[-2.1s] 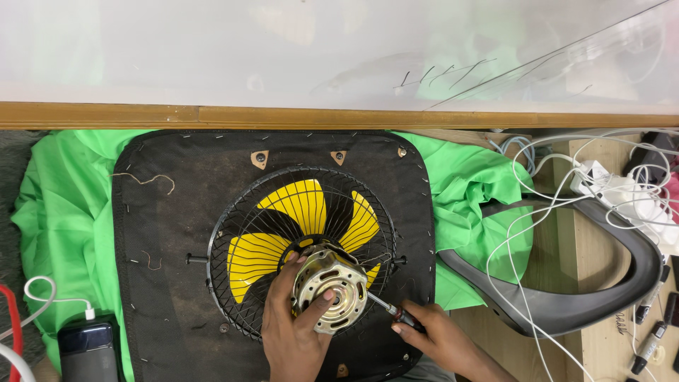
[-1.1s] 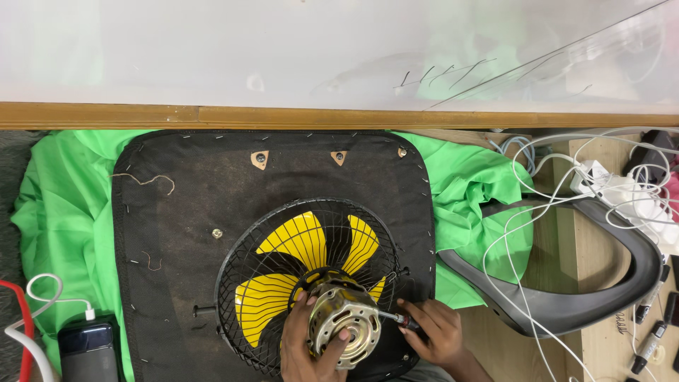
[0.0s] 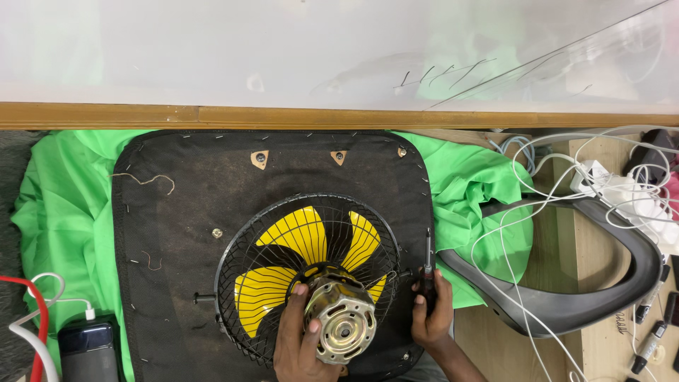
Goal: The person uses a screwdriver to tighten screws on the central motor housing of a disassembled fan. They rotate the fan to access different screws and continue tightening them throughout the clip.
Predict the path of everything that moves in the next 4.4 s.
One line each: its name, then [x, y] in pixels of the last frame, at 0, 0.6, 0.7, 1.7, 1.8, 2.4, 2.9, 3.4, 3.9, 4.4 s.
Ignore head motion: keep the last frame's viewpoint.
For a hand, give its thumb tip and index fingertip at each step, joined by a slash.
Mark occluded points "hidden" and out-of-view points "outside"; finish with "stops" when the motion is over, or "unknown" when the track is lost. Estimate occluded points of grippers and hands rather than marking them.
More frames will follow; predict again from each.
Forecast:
yellow-bladed fan with wire cage and metal motor: [320, 290] [322, 288] [322, 288] [324, 287] [323, 287] [325, 287] [325, 286] [326, 284] [327, 280] [318, 257]
screwdriver with black and red handle: [428, 272] [405, 247] [404, 247] [403, 247] [403, 247] [403, 247] [403, 247] [403, 247] [405, 254] [436, 284]
left hand: [354, 325]/[312, 314] [354, 319]/[310, 308] [355, 319]/[311, 309] [354, 319]/[313, 306] [354, 319]/[313, 306] [352, 322]/[316, 308] [352, 320]/[315, 304] [354, 316]/[315, 301] [355, 314]/[319, 294] [349, 288]/[308, 268]
right hand: [422, 294]/[438, 271] [406, 287]/[405, 271] [406, 288]/[403, 272] [400, 297]/[403, 277] [400, 297]/[404, 279] [400, 295]/[403, 283] [401, 296]/[404, 282] [404, 287]/[408, 261] [410, 284]/[416, 260] [458, 298]/[444, 285]

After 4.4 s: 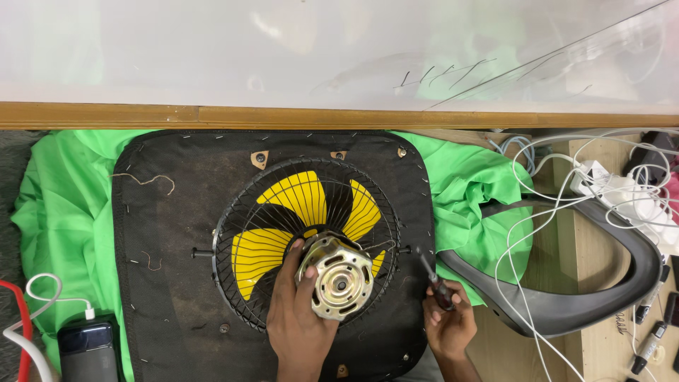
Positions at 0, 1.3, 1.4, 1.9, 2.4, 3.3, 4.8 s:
yellow-bladed fan with wire cage and metal motor: [317, 253] [301, 237] [299, 236] [298, 237] [296, 237] [316, 252] [312, 261]
screwdriver with black and red handle: [436, 282] [420, 298] [422, 301] [392, 281] [390, 278] [410, 282] [406, 279]
left hand: [348, 284]/[308, 262] [345, 318]/[325, 304] [351, 312]/[329, 300] [361, 310]/[340, 295] [299, 299]/[253, 263] [340, 302]/[286, 251] [360, 293]/[293, 270]
right hand: [458, 296]/[444, 283] [457, 309]/[443, 294] [459, 309]/[446, 295] [426, 286]/[419, 272] [426, 282]/[418, 268] [444, 287]/[441, 274] [444, 284]/[431, 265]

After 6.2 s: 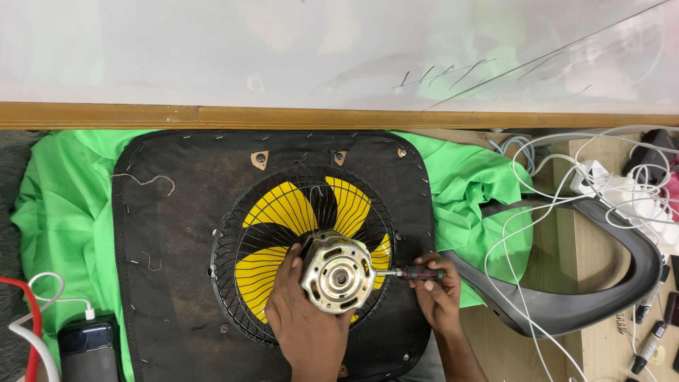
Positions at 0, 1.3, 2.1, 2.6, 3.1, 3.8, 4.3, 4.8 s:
right hand: [433, 281]/[431, 261] [447, 271]/[426, 260] [432, 282]/[427, 258] [439, 280]/[430, 253] [436, 278]/[426, 263] [434, 285]/[428, 260] stops

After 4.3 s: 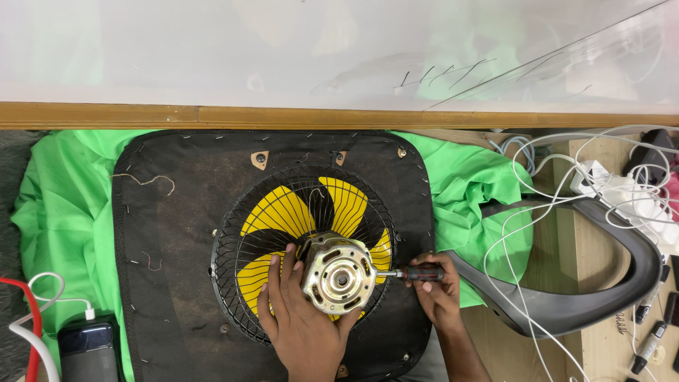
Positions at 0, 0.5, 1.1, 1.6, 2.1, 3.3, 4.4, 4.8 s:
right hand: [430, 282]/[428, 257] [431, 283]/[428, 261] [445, 277]/[423, 260] [441, 276]/[425, 259] [443, 275]/[426, 257] [434, 279]/[427, 263] [428, 283]/[427, 267] [440, 274]/[425, 263]

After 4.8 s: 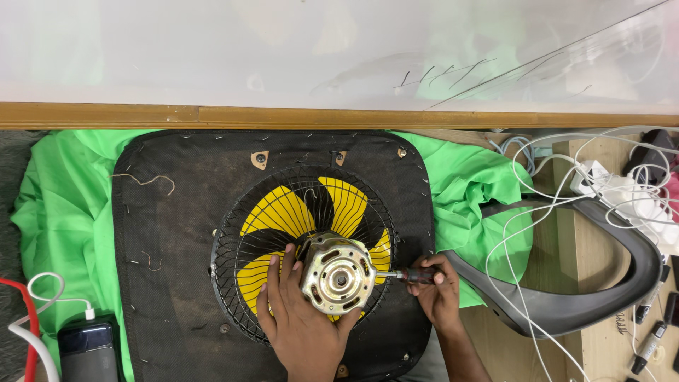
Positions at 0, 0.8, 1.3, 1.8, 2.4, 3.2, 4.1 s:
yellow-bladed fan with wire cage and metal motor: [315, 258] [316, 258] [316, 257] [322, 279] stops
left hand: [361, 295]/[294, 266] [361, 293]/[296, 266] [363, 294]/[299, 266] [369, 321]/[302, 292] [366, 319]/[300, 290] [368, 318]/[301, 289] [371, 322]/[303, 288]

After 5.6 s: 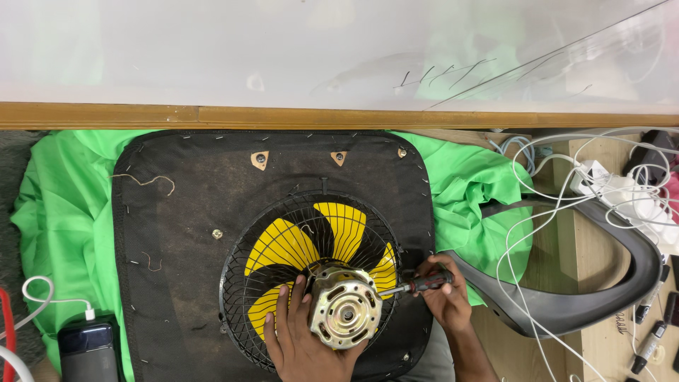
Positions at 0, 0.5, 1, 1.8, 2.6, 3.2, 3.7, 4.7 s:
yellow-bladed fan with wire cage and metal motor: [321, 284] [321, 284] [322, 285] [300, 277] [300, 277] [303, 282] stops
screwdriver with black and red handle: [413, 285] [413, 286] [413, 285] [395, 269] [396, 274] [395, 279] stops
left hand: [366, 325]/[304, 299] [367, 325]/[303, 299] [367, 325]/[304, 299] [347, 309]/[272, 292] [348, 309]/[277, 291] [350, 315]/[277, 301] [346, 312]/[274, 297] [349, 324]/[269, 302]
right hand: [449, 286]/[432, 263] [450, 285]/[433, 262] [444, 288]/[434, 258] [436, 263]/[421, 246] [434, 280]/[423, 264] [432, 282]/[419, 264] [430, 285]/[419, 264] [425, 280]/[413, 264]

